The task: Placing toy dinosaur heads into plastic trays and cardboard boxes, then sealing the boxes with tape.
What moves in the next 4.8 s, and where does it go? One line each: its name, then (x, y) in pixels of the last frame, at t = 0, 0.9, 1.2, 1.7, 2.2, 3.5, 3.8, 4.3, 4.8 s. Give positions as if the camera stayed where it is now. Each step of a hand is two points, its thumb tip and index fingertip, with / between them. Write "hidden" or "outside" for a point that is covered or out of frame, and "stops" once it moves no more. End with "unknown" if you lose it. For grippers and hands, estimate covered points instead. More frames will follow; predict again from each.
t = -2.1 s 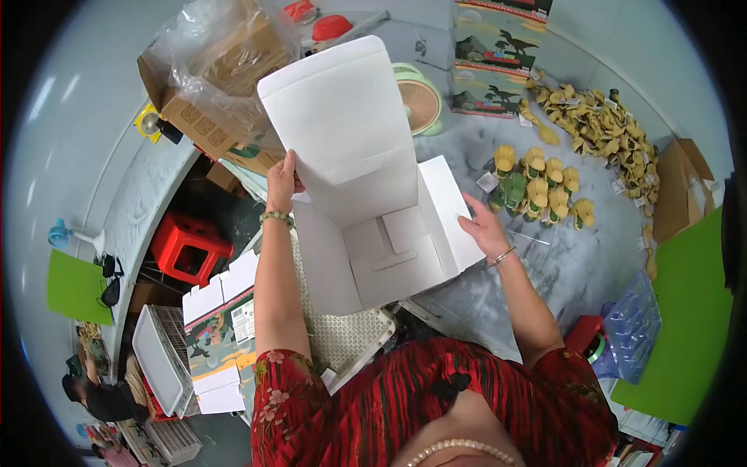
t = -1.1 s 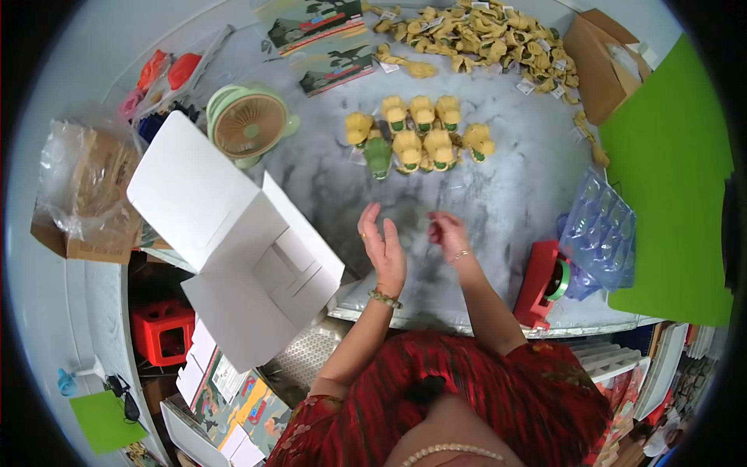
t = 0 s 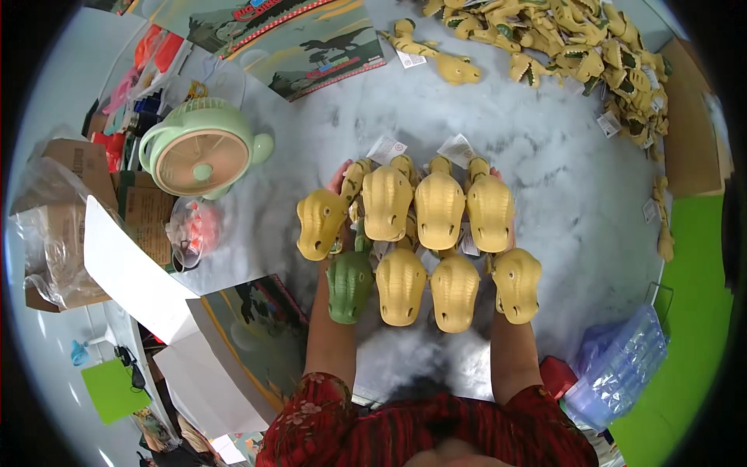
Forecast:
tray of eight toy dinosaur heads: (417, 239) (414, 245) (413, 246) (445, 264) (531, 430) (189, 403) (198, 406) (212, 399) (205, 419)
left hand: (337, 191)/(332, 174) (335, 195)/(329, 173) (334, 186)/(332, 166) (355, 188)/(340, 156) (364, 352)/(322, 380) (135, 335)/(125, 316) (143, 348)/(130, 325) (153, 334)/(147, 312) (189, 361)/(175, 344)
right hand: (523, 208)/(499, 173) (512, 231)/(502, 210) (498, 215)/(492, 204) (510, 223)/(506, 219) (593, 271)/(613, 242) (185, 415)/(152, 371) (164, 393)/(153, 334) (201, 418)/(168, 384) (236, 383)/(210, 365)

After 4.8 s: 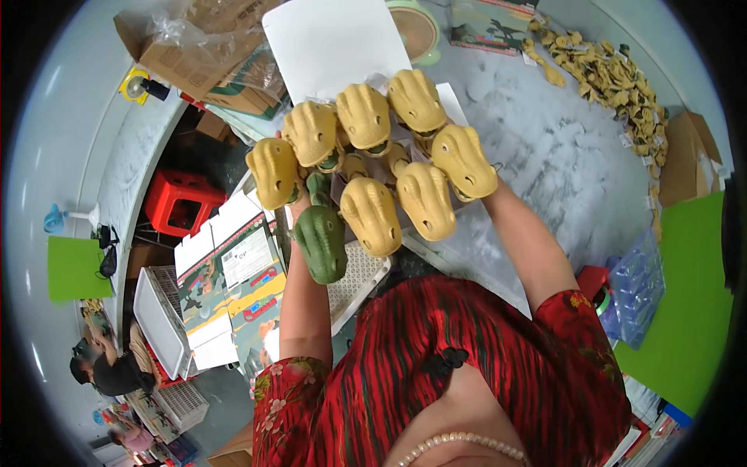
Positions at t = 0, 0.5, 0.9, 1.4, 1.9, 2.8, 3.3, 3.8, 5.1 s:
tray of eight toy dinosaur heads: (368, 167) (383, 171) (382, 175) (388, 166) (395, 158) (380, 148) (383, 146) (381, 158) (385, 165)
left hand: (297, 161)/(284, 143) (318, 176)/(305, 162) (325, 183)/(322, 173) (332, 151)/(317, 131) (332, 157)/(320, 138) (326, 152)/(322, 141) (332, 143)/(327, 131) (331, 145)/(328, 127) (370, 165)/(357, 128)
right hand: (424, 146)/(411, 119) (425, 152)/(427, 106) (431, 146)/(428, 103) (433, 136)/(427, 109) (445, 150)/(452, 127) (418, 120)/(416, 87) (435, 73)/(402, 91) (424, 86)/(400, 96) (392, 107)/(406, 110)

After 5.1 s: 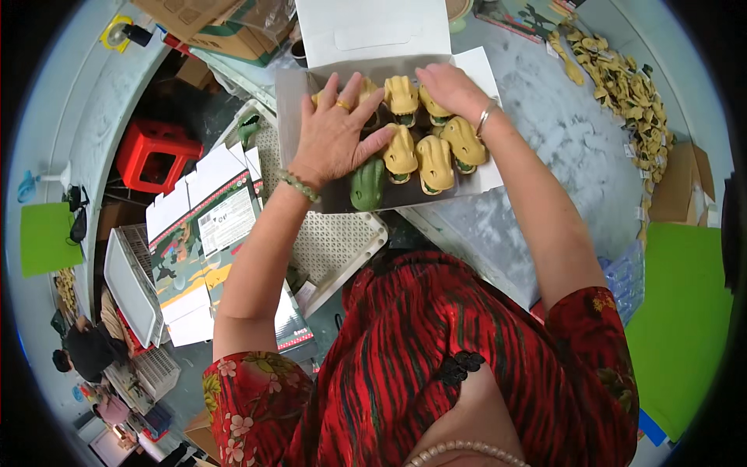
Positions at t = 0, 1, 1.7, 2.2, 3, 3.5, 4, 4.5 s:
tray of eight toy dinosaur heads: (403, 134) (385, 144) (390, 147) (390, 147) (390, 147) hidden hidden hidden
left hand: (392, 133)/(379, 88) (367, 160)/(363, 121) (342, 136)/(319, 95) (340, 132)/(320, 102) (327, 97)/(312, 66) (352, 183)/(350, 128) (366, 205)/(369, 155) (358, 197)/(364, 160)
right hand: (417, 71)/(428, 76) (394, 191)/(380, 143) (431, 146)/(447, 93) (434, 139)/(455, 98) (437, 79)/(440, 57) (449, 126)/(443, 85) (436, 199)/(429, 151) (443, 182)/(440, 141)

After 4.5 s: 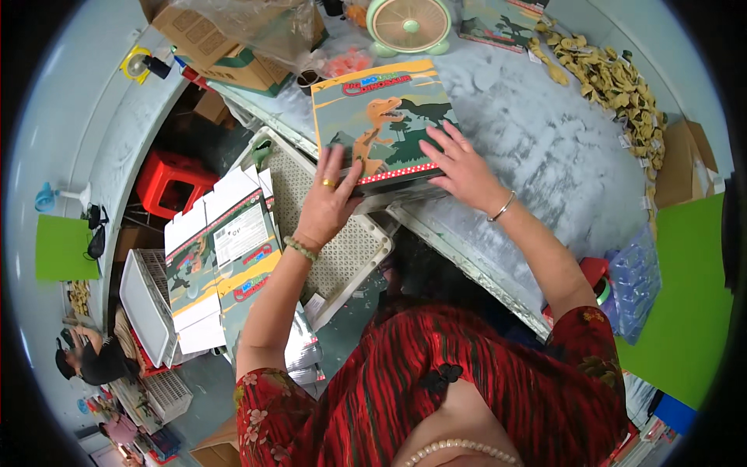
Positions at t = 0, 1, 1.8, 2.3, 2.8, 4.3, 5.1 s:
dinosaur-print cardboard box: (385, 134) (388, 136) (391, 127) (399, 151) (399, 151) (399, 151) (391, 133)
strip of clear tape: hidden hidden hidden hidden (559, 311) (533, 320) (399, 186)
left hand: (359, 201)/(361, 164) (338, 191)/(330, 163) (361, 196)/(372, 162) (523, 281)/(536, 269) (545, 314)/(556, 308) (538, 312)/(535, 313) (394, 177)/(397, 169)
right hand: (437, 182)/(427, 142) (459, 167)/(461, 147) (439, 183)/(434, 163) (581, 306)/(589, 305) (560, 317)/(560, 316) (529, 324)/(524, 327) (398, 197)/(409, 190)

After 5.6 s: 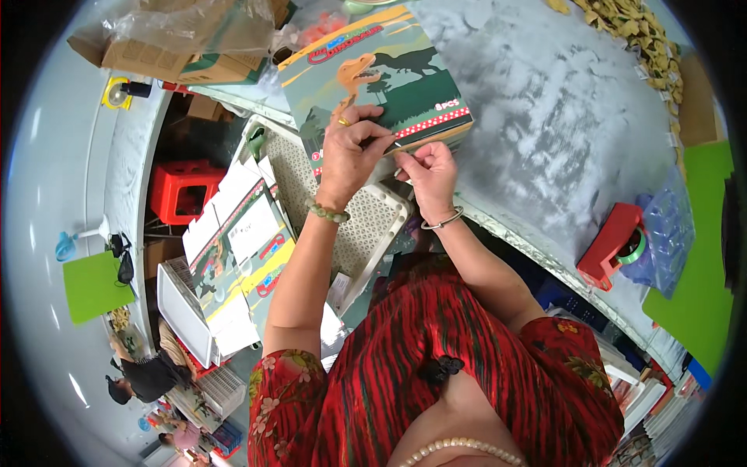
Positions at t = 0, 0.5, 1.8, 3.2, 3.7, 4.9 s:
dinosaur-print cardboard box: (243, 255) (243, 255) (243, 255) (243, 255) (243, 255) (252, 285)
left hand: (387, 141)/(385, 134) (387, 119)/(361, 111) unknown
right hand: (398, 153)/(415, 156) (421, 157)/(441, 150) unknown

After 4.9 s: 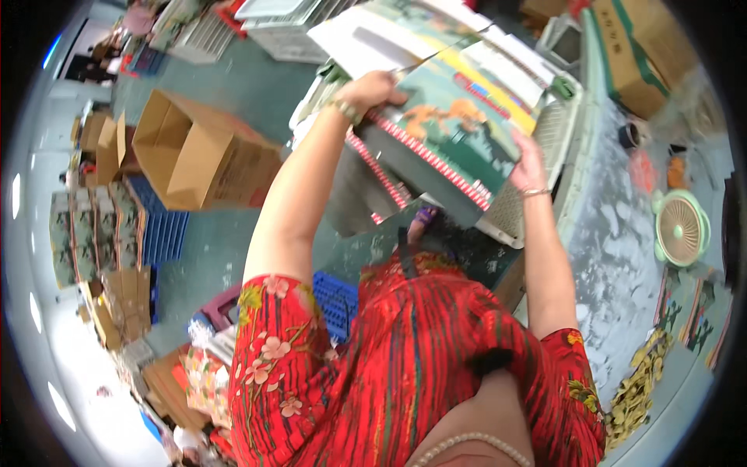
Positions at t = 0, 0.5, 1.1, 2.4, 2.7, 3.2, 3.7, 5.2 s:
dinosaur-print cardboard box: (438, 88) (498, 117) (590, 134) (612, 263) (623, 266) (620, 285) (609, 326) (577, 311)
left hand: (400, 101)/(397, 97) (472, 149)/(471, 131) (400, 95)/(420, 95) (596, 107)/(601, 130) (616, 147)/(610, 153) (635, 228)/(648, 229) (623, 278)/(627, 280) (596, 267)/(612, 267)
right hand: (510, 129)/(500, 121) (581, 184)/(583, 167) (631, 277)/(643, 256) (602, 372)/(608, 357) (607, 377)/(615, 356) (622, 356)/(625, 343) (612, 375)/(611, 366) (585, 345)/(601, 347)

